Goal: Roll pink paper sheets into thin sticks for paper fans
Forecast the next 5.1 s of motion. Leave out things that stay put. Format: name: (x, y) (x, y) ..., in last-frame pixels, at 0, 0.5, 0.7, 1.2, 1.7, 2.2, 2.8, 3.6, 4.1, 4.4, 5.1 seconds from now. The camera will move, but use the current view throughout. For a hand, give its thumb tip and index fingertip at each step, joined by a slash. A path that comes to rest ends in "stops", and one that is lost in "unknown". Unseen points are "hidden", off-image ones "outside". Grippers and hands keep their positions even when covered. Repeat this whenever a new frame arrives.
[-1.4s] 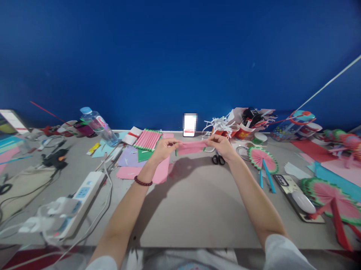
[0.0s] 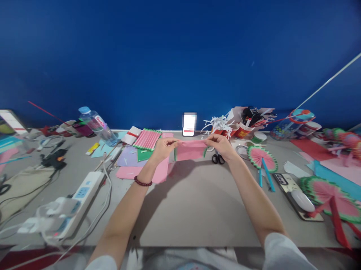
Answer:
left hand: (182, 142)/(182, 142) (193, 150)/(191, 149) (190, 147)/(189, 148) (191, 149)/(191, 153) (188, 151)/(188, 157) (188, 150)/(188, 152) (190, 150)/(187, 149) (189, 148)/(188, 146) (188, 147)/(191, 146) (188, 148)/(190, 149) (189, 149)/(188, 150)
right hand: (204, 141)/(206, 143) (194, 148)/(191, 149) (194, 147)/(193, 148) (192, 149)/(192, 151) (192, 151)/(190, 153) (192, 151)/(190, 149) (194, 148)/(192, 149) (193, 148)/(191, 148) (194, 148)/(193, 148) (193, 148)/(193, 149) (192, 150)/(190, 151)

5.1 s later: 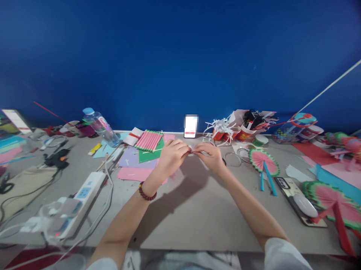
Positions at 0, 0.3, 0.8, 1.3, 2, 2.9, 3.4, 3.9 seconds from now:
pink paper sheet with green edges: (191, 151) (191, 152) (191, 152) (185, 151) (184, 165) (191, 163) stops
left hand: (191, 151)/(190, 152) (189, 150)/(190, 150) (192, 152)/(192, 152) (182, 143)/(183, 144) (183, 152)/(183, 156) (180, 154)/(181, 149) (179, 149)/(180, 150) (179, 148)/(179, 150)
right hand: (194, 152)/(192, 153) (192, 154)/(191, 148) (194, 151)/(191, 152) (194, 149)/(192, 150) (193, 155)/(191, 158) (201, 149)/(199, 152) stops

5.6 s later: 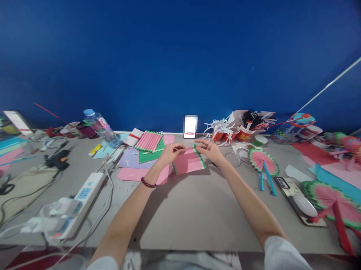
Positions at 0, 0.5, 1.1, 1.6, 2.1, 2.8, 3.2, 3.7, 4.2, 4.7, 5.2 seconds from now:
pink paper sheet with green edges: (188, 161) (193, 154) (192, 147) (189, 150) (187, 154) (185, 154) (184, 155) (186, 155) stops
left hand: (187, 150)/(186, 150) (190, 150)/(192, 146) (187, 146)/(189, 147) (180, 156)/(182, 159) (178, 155)/(183, 148) (180, 151)/(182, 145) stops
right hand: (196, 148)/(194, 142) (197, 149)/(193, 148) (196, 151)/(190, 148) (191, 163)/(186, 160) (190, 156)/(186, 157) (185, 150)/(182, 146) (184, 152)/(182, 146) (189, 153)/(188, 146) (196, 154)/(195, 148) (183, 152)/(182, 146) (191, 156)/(191, 149)

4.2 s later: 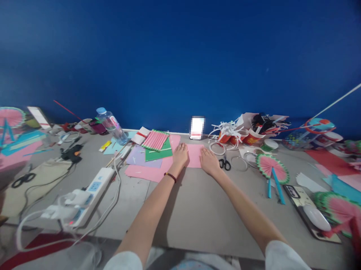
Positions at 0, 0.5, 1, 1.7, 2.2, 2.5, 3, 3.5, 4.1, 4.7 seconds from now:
pink paper sheet with green edges: (193, 156) (189, 155) (191, 157) (191, 178) (192, 177) (192, 177) (192, 178) (192, 178) hidden hidden
left hand: (186, 151)/(186, 145) (186, 151)/(185, 144) (187, 151)/(188, 145) (192, 164)/(194, 167) (180, 162)/(184, 164) (180, 167)/(183, 167) (181, 187)/(181, 166) (179, 191)/(180, 164) unknown
right hand: (201, 156)/(200, 149) (189, 153)/(187, 146) (196, 158)/(197, 150) (199, 172)/(199, 168) (204, 173)/(200, 166) (204, 175)/(201, 166) (204, 181)/(203, 165) (207, 190)/(204, 164) unknown

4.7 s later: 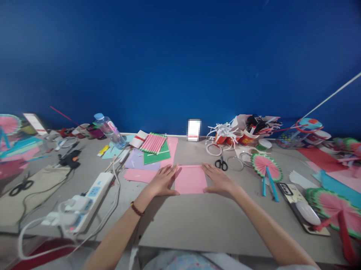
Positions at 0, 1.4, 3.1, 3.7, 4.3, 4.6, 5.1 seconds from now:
pink paper sheet with green edges: hidden (193, 179) (191, 179) (192, 183) (190, 151) (190, 161) (190, 160)

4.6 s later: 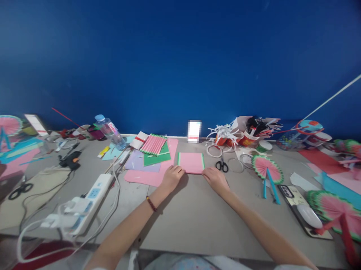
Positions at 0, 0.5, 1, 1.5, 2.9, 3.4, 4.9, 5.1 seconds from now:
pink paper sheet with green edges: (191, 163) (190, 162) (190, 161) (191, 147) (192, 155) (192, 152) (201, 148) (197, 149)
left hand: (182, 173)/(184, 174) (182, 169)/(184, 171) (193, 170)/(193, 170) (191, 152)/(189, 151) (193, 152)/(196, 153) (191, 151)/(193, 152) (192, 152)/(197, 150) (191, 152)/(196, 149)
right hand: (203, 174)/(202, 176) (205, 170)/(202, 171) (202, 169)/(200, 170) (195, 152)/(195, 153) (196, 151)/(196, 151) (196, 153)/(195, 150) (198, 154)/(195, 155) (198, 155)/(194, 156)

